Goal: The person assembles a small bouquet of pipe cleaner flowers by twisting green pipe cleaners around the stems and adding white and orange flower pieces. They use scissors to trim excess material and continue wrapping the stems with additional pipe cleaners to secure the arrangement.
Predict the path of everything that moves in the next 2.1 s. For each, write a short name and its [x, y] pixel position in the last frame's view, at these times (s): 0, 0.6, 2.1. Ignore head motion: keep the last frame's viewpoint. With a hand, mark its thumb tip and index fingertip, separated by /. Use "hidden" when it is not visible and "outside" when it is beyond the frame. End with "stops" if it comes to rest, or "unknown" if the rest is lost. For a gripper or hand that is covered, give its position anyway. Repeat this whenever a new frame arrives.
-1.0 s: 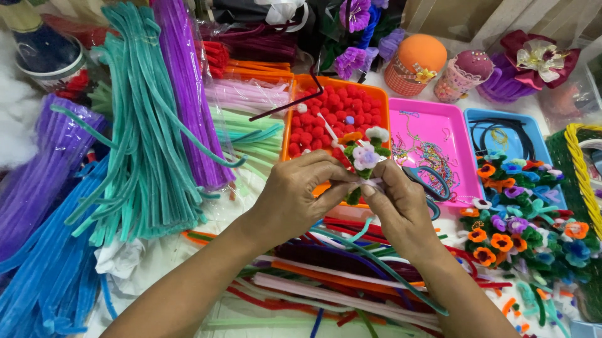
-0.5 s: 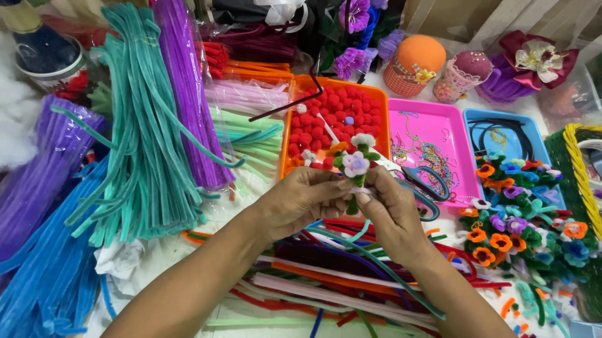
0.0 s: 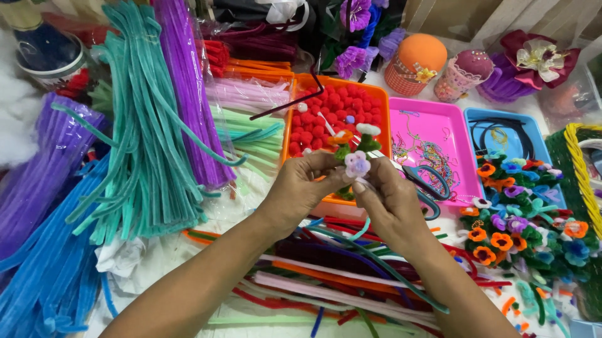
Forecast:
left hand: [359, 177]/[358, 168] [351, 174]/[348, 162] [352, 171]/[344, 163]
right hand: [359, 183]/[353, 177] [354, 187]/[352, 198] [373, 175]/[364, 166]

